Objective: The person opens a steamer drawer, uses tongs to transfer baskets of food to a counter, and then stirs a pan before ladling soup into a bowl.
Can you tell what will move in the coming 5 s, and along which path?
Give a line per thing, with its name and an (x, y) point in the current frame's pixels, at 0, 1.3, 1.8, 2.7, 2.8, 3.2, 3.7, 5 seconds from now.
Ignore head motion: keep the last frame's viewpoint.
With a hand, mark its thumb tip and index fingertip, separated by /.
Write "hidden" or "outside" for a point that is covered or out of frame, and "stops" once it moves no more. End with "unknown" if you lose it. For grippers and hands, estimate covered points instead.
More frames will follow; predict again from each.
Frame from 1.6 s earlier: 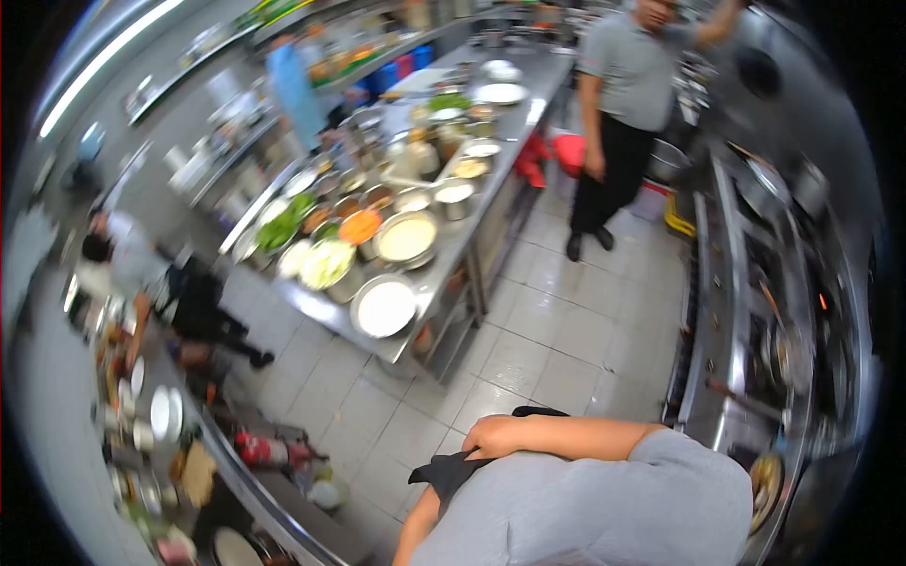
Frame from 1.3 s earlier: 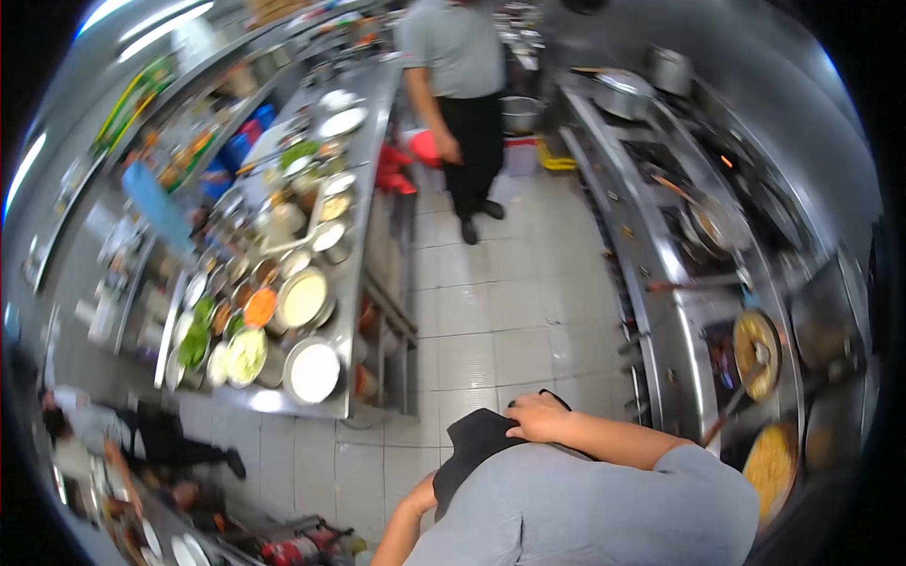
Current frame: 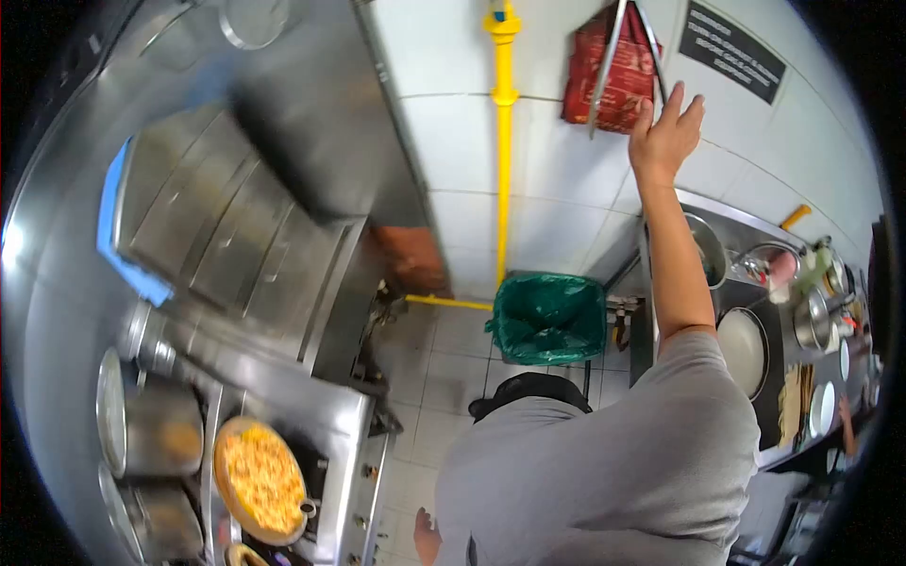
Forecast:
metal tongs with black grips: (627, 57) outside (317, 516) (233, 352) (238, 310) (266, 273) (265, 268) (691, 307)
steel steamer drawer with slatted rack: (290, 283) (282, 269) (321, 282) (373, 290) stops
large bamboo basket of dumplings: hidden hidden (307, 254) (307, 254) (307, 254) (307, 254) (302, 260) (797, 500)
left hand: (440, 514)/(419, 506) outside (315, 520)/(309, 517) (230, 305)/(232, 300) (244, 261)/(250, 261) (269, 240)/(274, 247) (270, 245)/(278, 258) (817, 433)/(798, 433)
right hand: (645, 98)/(675, 79) (274, 284)/(273, 274) (336, 277)/(330, 277) (418, 300)/(407, 284) (446, 309)/(436, 295) (527, 318)/(525, 307) (525, 362)/(527, 350) outside

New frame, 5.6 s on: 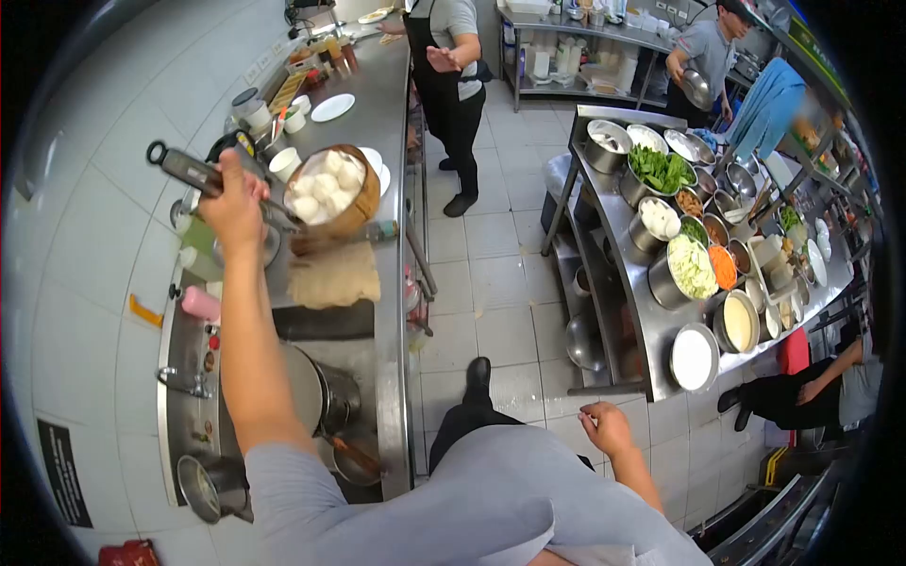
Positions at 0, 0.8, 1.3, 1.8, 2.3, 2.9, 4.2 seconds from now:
metal tongs with black grips: (224, 184) (281, 123) (196, 494) outside outside hidden hidden
large bamboo basket of dumplings: (330, 190) (317, 108) (213, 265) hidden hidden hidden hidden
left hand: (228, 149)/(236, 175) (285, 106)/(287, 114) (189, 487)/(187, 471) outside outside unknown
right hand: (584, 413)/(587, 409) (565, 334)/(570, 332) (469, 367)/(467, 364) outside outside outside outside

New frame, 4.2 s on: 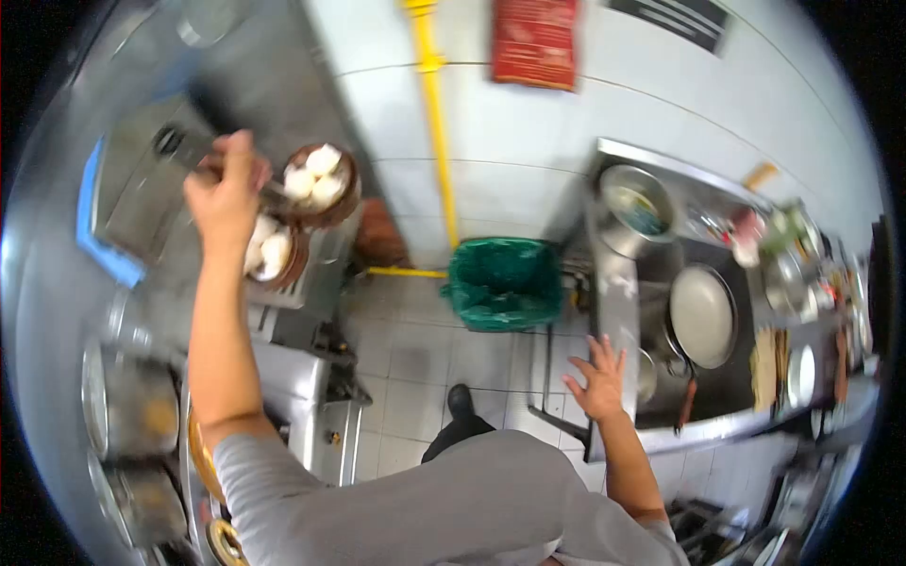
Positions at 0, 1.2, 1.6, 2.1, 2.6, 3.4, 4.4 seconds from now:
metal tongs with black grips: (219, 166) (864, 345) (865, 327) (851, 341) (820, 372) outside (343, 559)
small bamboo basket of white buns: (320, 184) (833, 359) (837, 347) (825, 345) (825, 345) hidden hidden
small bamboo basket of white buns: (270, 250) (821, 353) (825, 341) (815, 345) (815, 345) hidden hidden
left hand: (243, 129)/(250, 157) (871, 347)/(864, 349) (869, 337)/(860, 337) (853, 349)/(851, 347) (818, 375)/(823, 368) outside outside/(320, 559)
right hand: (565, 377)/(575, 361) (645, 563)/outside (678, 553)/(671, 561) (674, 556)/(665, 564) (706, 515)/(708, 511) (655, 482)/(657, 474) (555, 520)/(563, 506)

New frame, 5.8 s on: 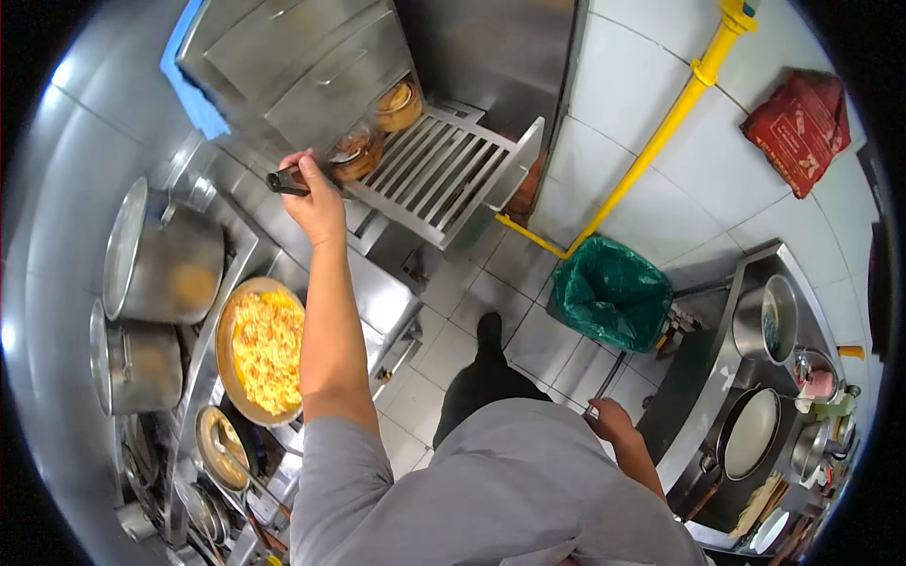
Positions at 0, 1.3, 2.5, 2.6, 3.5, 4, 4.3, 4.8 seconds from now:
metal tongs with black grips: (300, 180) (382, 49) (377, 65) stops
bamboo basket of brown meat: (354, 153) (420, 153) stops
bamboo basket of yellow food: (398, 105) (406, 95) (416, 100) stops
left hand: (305, 154)/(307, 154) (395, 34)/(392, 41) (380, 34)/(378, 55) stops
right hand: (585, 414)/(590, 399) (611, 363)/(619, 354) (619, 361)/(626, 353) stops

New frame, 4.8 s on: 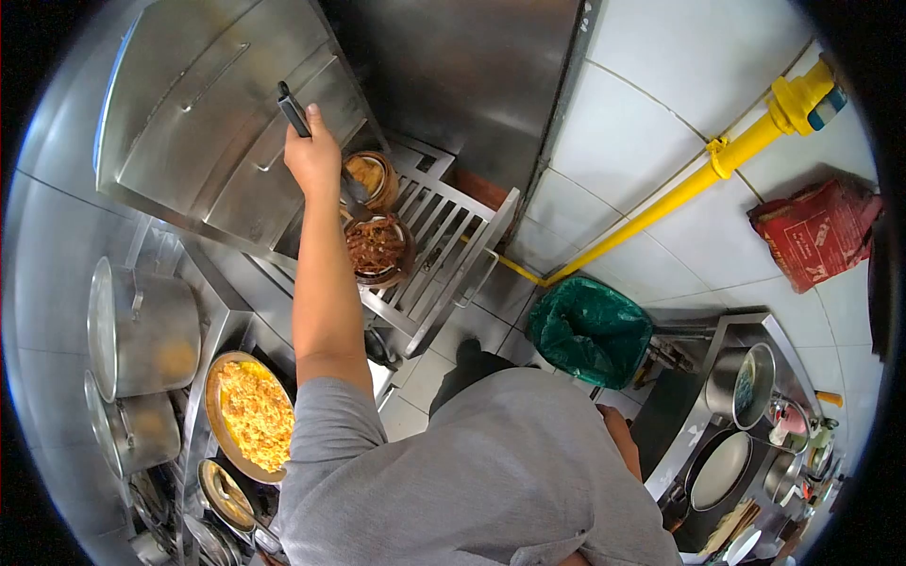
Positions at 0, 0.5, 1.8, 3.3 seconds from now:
metal tongs with black grips: (319, 144) (318, 145) (322, 176) outside
bamboo basket of brown meat: (378, 249) (378, 249) (384, 251) outside
bamboo basket of yellow food: (368, 180) (368, 180) (373, 183) (679, 558)
left hand: (313, 103)/(317, 123) (313, 102)/(320, 126) (333, 146)/(342, 168) outside
right hand: (590, 416)/(594, 404) (591, 416)/(595, 403) (584, 414)/(589, 402) outside

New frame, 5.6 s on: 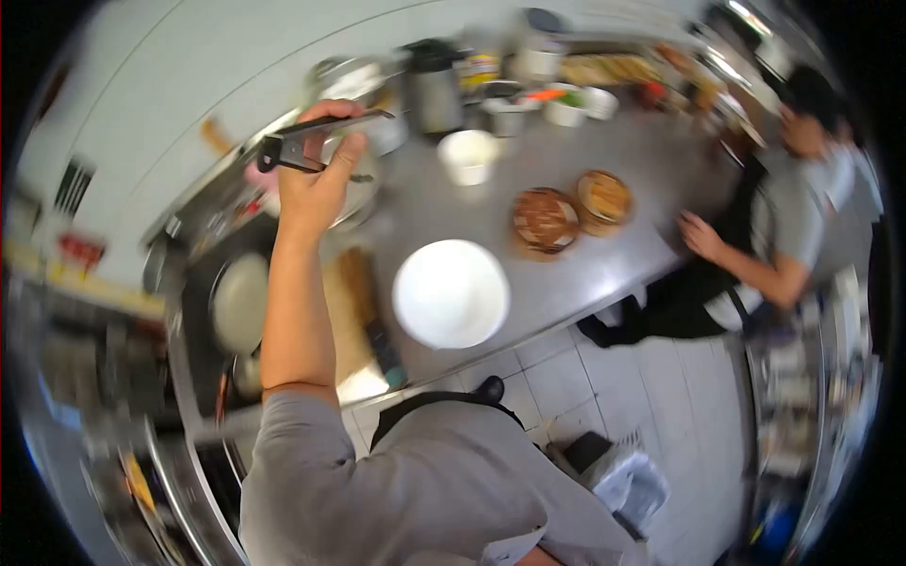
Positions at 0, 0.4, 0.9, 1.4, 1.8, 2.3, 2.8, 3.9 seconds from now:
metal tongs with black grips: (320, 144) (211, 317) (156, 502) (200, 564) (262, 554) (250, 549) (217, 530) (171, 475)
steel steamer drawer with slatted rack: (123, 365) (123, 365) (123, 365) (123, 365) (123, 365) (123, 365) (116, 368) (86, 383)
left hand: (361, 128)/(349, 104) (214, 309)/(215, 309) (151, 493)/(148, 490) (198, 562)/(197, 564) (262, 551)/(272, 563) (247, 541)/(253, 546) (215, 521)/(220, 526) (169, 467)/(175, 473)
right hand: (553, 469)/(551, 467) (558, 437)/(561, 435) (264, 456)/(258, 449) (198, 447)/(189, 430) (144, 430)/(141, 426) (112, 392)/(117, 390) (111, 366)/(114, 371) (75, 373)/(77, 371)

